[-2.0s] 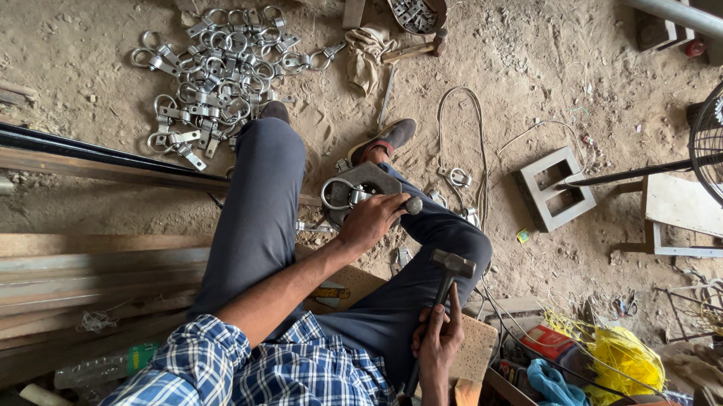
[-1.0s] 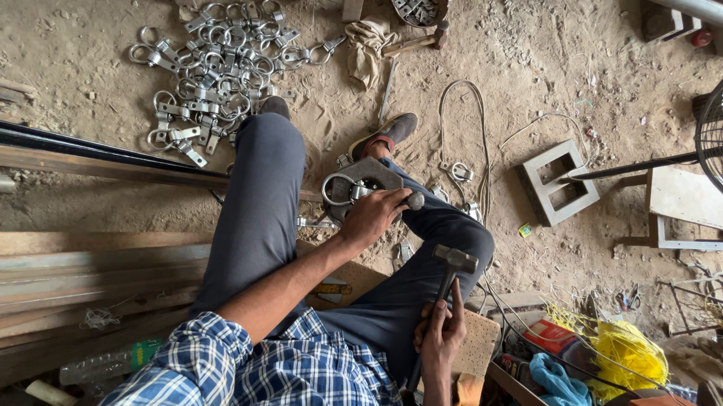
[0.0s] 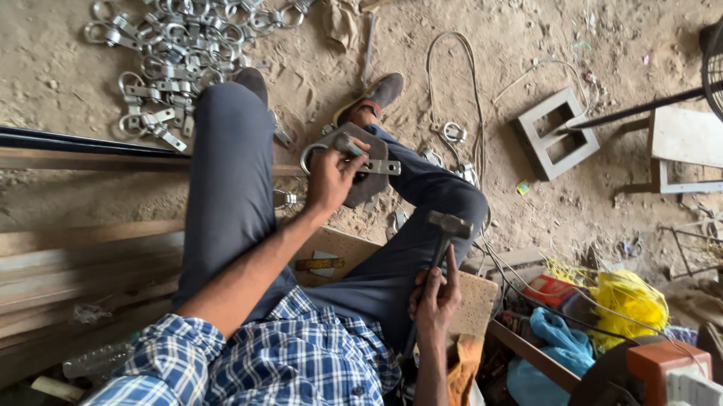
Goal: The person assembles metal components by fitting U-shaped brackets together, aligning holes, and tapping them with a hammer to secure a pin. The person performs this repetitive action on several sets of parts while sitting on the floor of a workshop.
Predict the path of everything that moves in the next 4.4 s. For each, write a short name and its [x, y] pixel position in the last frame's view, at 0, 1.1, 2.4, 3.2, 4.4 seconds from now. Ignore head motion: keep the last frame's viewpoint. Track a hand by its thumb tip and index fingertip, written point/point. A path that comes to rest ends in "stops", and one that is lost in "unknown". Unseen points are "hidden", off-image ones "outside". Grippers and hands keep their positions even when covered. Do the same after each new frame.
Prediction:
small sledge hammer with dark metal handle: [439, 254] [442, 249] [439, 226] [444, 245] [648, 298]
steel punch rod: [345, 147] [365, 161] [372, 164] [353, 159] [394, 167]
steel U-bracket with ring: [352, 164] [347, 156] [343, 156] stops
left hand: [366, 158]/[367, 149] [381, 169]/[379, 157] [381, 170]/[387, 155] [377, 167]/[376, 157] [389, 171]/[391, 155]
right hand: [435, 269]/[453, 247] [435, 263]/[447, 244] [441, 245]/[420, 243] [451, 258]/[423, 249] [530, 257]/[532, 256]

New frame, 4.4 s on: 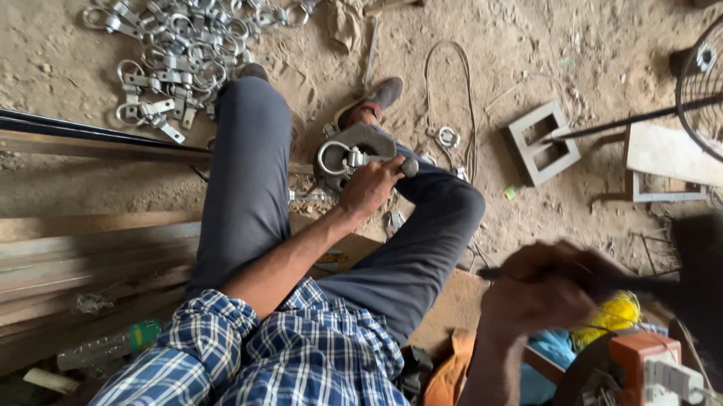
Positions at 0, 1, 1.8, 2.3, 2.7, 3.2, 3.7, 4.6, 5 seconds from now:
small sledge hammer with dark metal handle: [644, 288] [441, 263] [443, 268] [442, 266] [441, 266] [438, 263] [453, 192] [447, 248] [449, 244]
steel punch rod: [403, 169] [403, 173] [363, 144] [370, 149] [373, 148] [395, 156] [398, 164] [372, 143] [376, 148]
steel U-bracket with ring: [352, 159] [348, 157] [374, 164] [373, 163] [374, 162] [346, 159] [346, 163] [378, 167] [376, 164]
left hand: [398, 173]/[400, 157] [397, 177]/[399, 164] [384, 151]/[383, 147] [391, 156]/[389, 152] [393, 157]/[393, 151] [397, 163]/[399, 150] [398, 168]/[400, 150] [391, 150]/[387, 147] [394, 156]/[391, 149]
right hand: [536, 252]/[539, 251] [444, 276]/[424, 276] [447, 280]/[426, 281] [447, 281]/[425, 282] [447, 280]/[425, 282] [437, 276]/[421, 281] [448, 208]/[448, 215] [446, 261]/[429, 266] [449, 258]/[429, 264]

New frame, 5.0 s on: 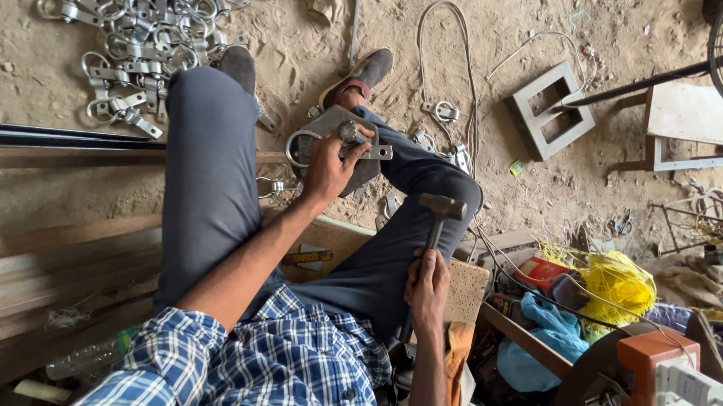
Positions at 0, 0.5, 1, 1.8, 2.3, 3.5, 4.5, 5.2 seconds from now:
small sledge hammer with dark metal handle: [434, 236] [430, 233] [429, 235] [438, 215] [443, 195] [440, 237] [428, 253] [494, 247]
steel punch rod: [349, 134] [361, 136] [370, 143] [375, 148] [368, 143] hidden [278, 281] [278, 281]
steel U-bracket with ring: [350, 151] [330, 147] [316, 147] [322, 147] [325, 152] hidden [334, 150] [316, 152]
left hand: [369, 142]/[366, 135] [373, 146]/[372, 136] [373, 151]/[373, 136] [382, 158]/[383, 139] [380, 149]/[376, 140] [335, 141]/[333, 142] [298, 127]/[307, 144] [278, 140]/[284, 149]
right hand: [433, 250]/[414, 257] [430, 248]/[411, 255] [428, 251]/[409, 256] [433, 244]/[435, 248] [425, 224]/[418, 229] [436, 260]/[418, 265] [429, 271]/[410, 271] [403, 263]/[404, 248]

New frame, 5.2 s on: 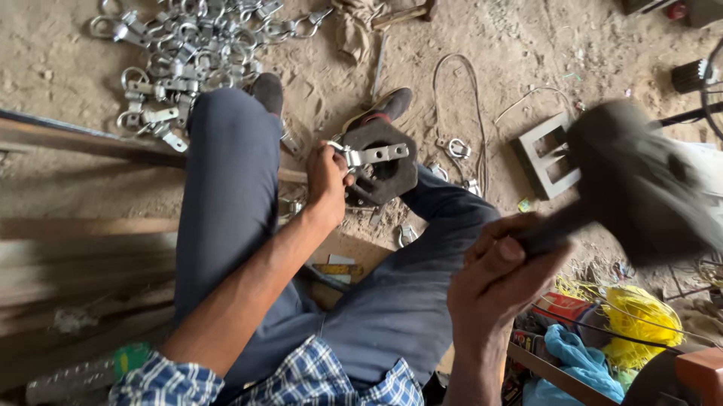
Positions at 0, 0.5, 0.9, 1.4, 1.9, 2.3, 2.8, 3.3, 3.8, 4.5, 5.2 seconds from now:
small sledge hammer with dark metal handle: [582, 212] [398, 200] [402, 230] [398, 214] [408, 183] [413, 192] [388, 221] [399, 214] [405, 216] stops
steel U-bracket with ring: [364, 157] [358, 161] [361, 168] [353, 150] [332, 132] [380, 139] [375, 158] [363, 160] [376, 162] stops
left hand: [329, 144]/[334, 153] [328, 148]/[335, 157] [330, 158]/[338, 161] [332, 148]/[318, 132] [312, 134]/[309, 130] [369, 153]/[361, 124] [357, 167]/[363, 134] [344, 160]/[333, 158] [348, 164]/[352, 148] [350, 188]/[352, 139] [349, 186]/[353, 139]
right hand: [488, 233]/[481, 224] [398, 222]/[387, 230] [399, 244]/[388, 260] [397, 226]/[380, 244] [406, 192]/[388, 213] [407, 209]/[386, 223] [384, 235]/[363, 246] [402, 230]/[387, 247] stops

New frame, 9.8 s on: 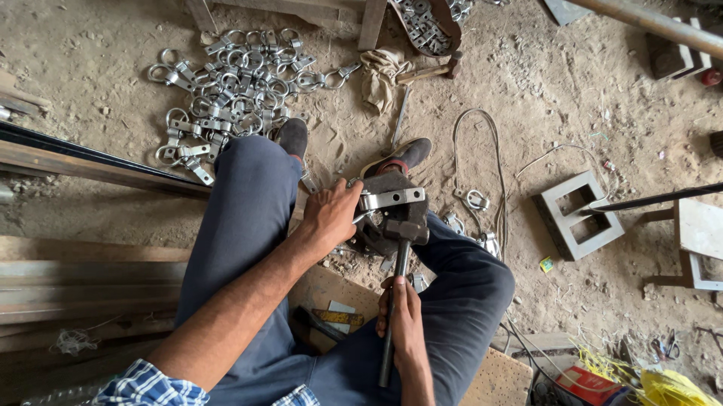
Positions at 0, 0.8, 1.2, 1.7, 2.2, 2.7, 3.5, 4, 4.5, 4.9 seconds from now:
small sledge hammer with dark metal handle: [401, 258] [471, 227] [429, 218] [423, 228] [529, 233] [478, 218] [447, 226] [431, 244] [435, 242] [436, 238]
left hand: [348, 224]/[355, 181] [347, 226]/[348, 198] [347, 232]/[346, 203] [347, 232]/[343, 202] [347, 223]/[349, 194] [346, 229]/[358, 174] [356, 244]/[353, 175] [357, 245]/[353, 178] [356, 244]/[356, 177] [356, 245]/[351, 173]
right hand: [401, 278]/[383, 289] [443, 258]/[450, 256] [421, 252]/[424, 256] [412, 253]/[412, 256] [483, 259]/[483, 253] [448, 239]/[444, 233] [412, 244]/[426, 236] [418, 241]/[420, 252] stops

